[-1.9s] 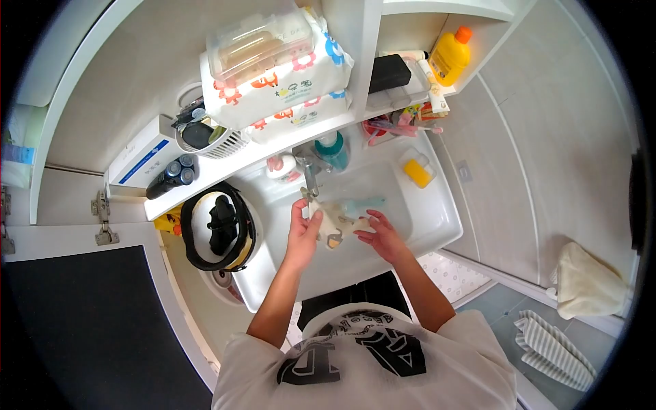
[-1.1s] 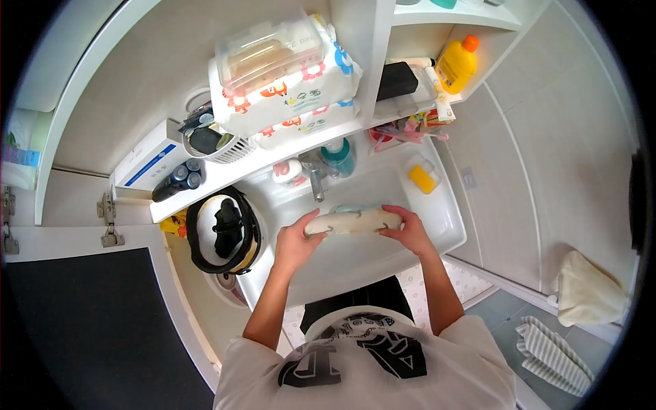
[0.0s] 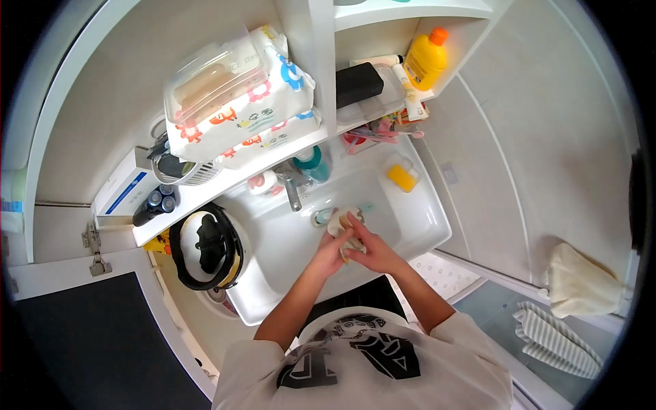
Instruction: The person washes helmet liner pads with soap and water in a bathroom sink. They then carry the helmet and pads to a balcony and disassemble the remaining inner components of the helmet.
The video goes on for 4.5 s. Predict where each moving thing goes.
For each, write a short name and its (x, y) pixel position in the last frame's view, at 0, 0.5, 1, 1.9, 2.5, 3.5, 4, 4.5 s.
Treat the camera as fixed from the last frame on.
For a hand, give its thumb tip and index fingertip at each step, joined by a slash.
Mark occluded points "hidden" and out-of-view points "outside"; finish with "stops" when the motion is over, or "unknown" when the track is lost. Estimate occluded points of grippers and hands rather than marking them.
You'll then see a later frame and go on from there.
cream patterned cloth: (346, 228) (338, 227) (332, 233) (328, 232) (322, 239) (326, 238) (322, 228) (327, 237)
yellow soap bar: (402, 178) (399, 176) (394, 173) (399, 174) (329, 226) (338, 205) (346, 202) (337, 208)
left hand: (347, 228)/(345, 212) (329, 226)/(339, 212) (320, 230)/(333, 218) (314, 230)/(331, 213) (305, 223)/(327, 211) (306, 222)/(328, 211) (297, 217)/(322, 203) (306, 221)/(329, 208)
right hand: (347, 251)/(350, 213) (397, 189)/(409, 169) (396, 183)/(403, 169) (401, 179)/(405, 171) (334, 237)/(337, 215) (334, 215)/(346, 193) (340, 211)/(354, 191) (333, 219)/(345, 194)

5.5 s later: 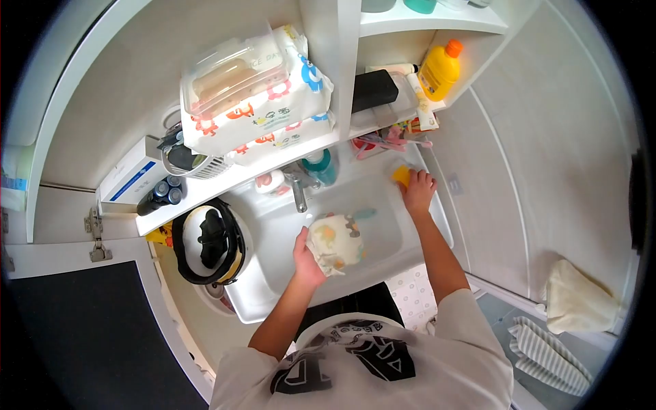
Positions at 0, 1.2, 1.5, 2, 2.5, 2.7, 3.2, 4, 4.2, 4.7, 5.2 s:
cream patterned cloth: (334, 243) (317, 247) (310, 251) (305, 233) (309, 240) (303, 235) (307, 235) (318, 242) (306, 248) hidden hidden
left hand: (304, 227)/(333, 214) (299, 223)/(319, 229) (291, 230)/(312, 231) (288, 233)/(289, 227) (311, 237)/(308, 239) (286, 227)/(292, 228) (305, 244)/(300, 229) (320, 245)/(313, 248) (297, 226)/(297, 237) (319, 241)/(316, 248) (320, 245)/(316, 249)
right hand: (400, 183)/(411, 170) (320, 241)/(320, 219) (308, 234)/(307, 225) (316, 218)/(314, 213) (307, 221)/(303, 226) (310, 222)/(308, 221) (314, 236)/(310, 221) (314, 222)/(310, 231) (308, 230)/(300, 235) (312, 227)/(304, 232) (307, 248)/(303, 248)

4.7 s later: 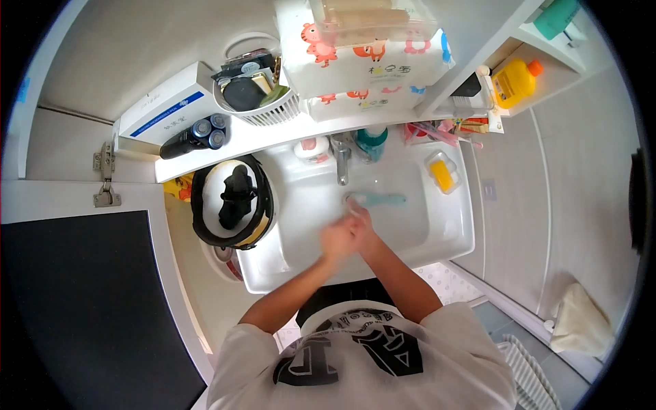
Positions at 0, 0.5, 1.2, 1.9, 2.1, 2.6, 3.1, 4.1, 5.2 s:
cream patterned cloth: hidden hidden (341, 221) (345, 232) (346, 223) (346, 221) (349, 218) (347, 208) (338, 232)
left hand: (358, 219)/(352, 226) (357, 223)/(352, 227) (331, 206)/(348, 206) (336, 204)/(347, 212) (336, 210)/(345, 213) (340, 209)/(342, 221) (341, 212)/(338, 219) (338, 207)/(339, 203) (345, 206)/(335, 215)
right hand: (346, 203)/(336, 206) (338, 223)/(332, 223) (348, 196)/(352, 188) (343, 202)/(336, 201) (352, 194)/(346, 199) (356, 190)/(354, 202) (354, 193)/(351, 200) (351, 204)/(350, 201) (340, 204)/(332, 208)

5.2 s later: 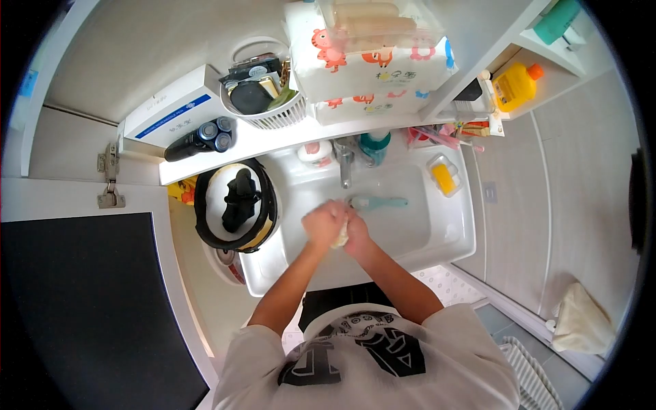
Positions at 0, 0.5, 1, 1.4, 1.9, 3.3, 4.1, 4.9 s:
cream patterned cloth: (341, 235) (343, 232) (344, 229) (344, 241) hidden (348, 226) (345, 221) (349, 209)
left hand: (349, 209)/(338, 218) (359, 223)/(350, 229) (350, 222)/(339, 232) (347, 209)/(340, 215) (355, 223)/(348, 231) (359, 238)/(353, 245) (325, 202)/(339, 204) (338, 204)/(343, 196)
right hand: (343, 207)/(335, 211) (330, 218)/(331, 220) (343, 206)/(335, 211) (347, 208)/(339, 208) (349, 207)/(341, 211) (345, 210)/(335, 216) (364, 196)/(362, 194) (363, 152)/(366, 171)

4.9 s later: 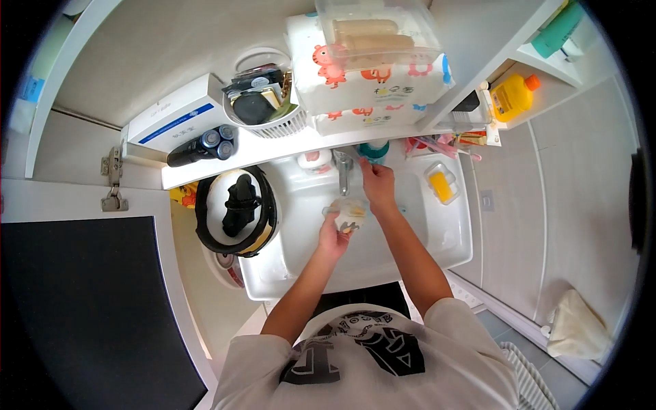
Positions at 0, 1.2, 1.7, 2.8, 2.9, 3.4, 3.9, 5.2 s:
cream patterned cloth: (347, 215) (345, 210) (335, 213) (355, 201) (352, 200) (347, 212) (342, 224) (350, 216)
left hand: (337, 211)/(342, 203) (338, 214)/(339, 200) (333, 208)/(324, 197) (348, 195)/(359, 197) (346, 194)/(358, 199) (334, 200)/(335, 209) (335, 215)/(336, 207) (328, 211)/(335, 204)
right hand: (362, 160)/(364, 179) (362, 194)/(353, 194) (351, 197)/(335, 203) (353, 198)/(356, 199) (352, 198)/(350, 197) (353, 202)/(336, 206) (351, 206)/(340, 209) (362, 219)/(367, 209)

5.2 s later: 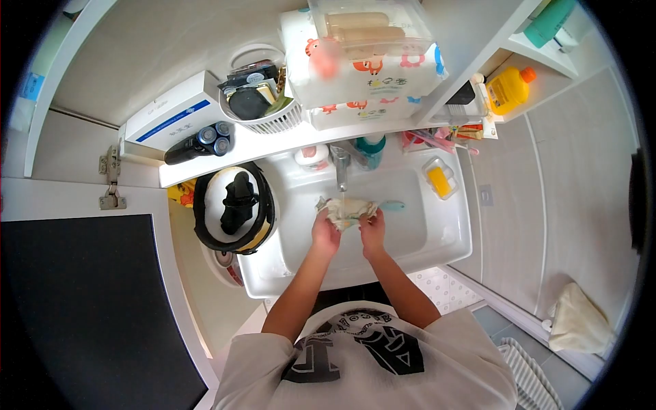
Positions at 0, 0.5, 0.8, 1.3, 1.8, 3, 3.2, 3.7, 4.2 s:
cream patterned cloth: (347, 212) (343, 219) (338, 219) (350, 227) (348, 232) (340, 228) (346, 227) stops
left hand: (326, 208)/(333, 200) (338, 213)/(342, 210) (339, 216)/(339, 209) (334, 221)/(334, 221) (328, 219)/(338, 224) (337, 226)/(333, 215) (349, 231)/(345, 213) (351, 221)/(351, 219) (337, 212)/(341, 205)
right hand: (360, 215)/(365, 205) (351, 217)/(349, 213) (352, 219)/(351, 224) (371, 214)/(366, 220) (359, 235)/(364, 222) (349, 218)/(339, 215) (350, 219)/(341, 217) (349, 215)/(339, 216) (354, 215)/(343, 211)

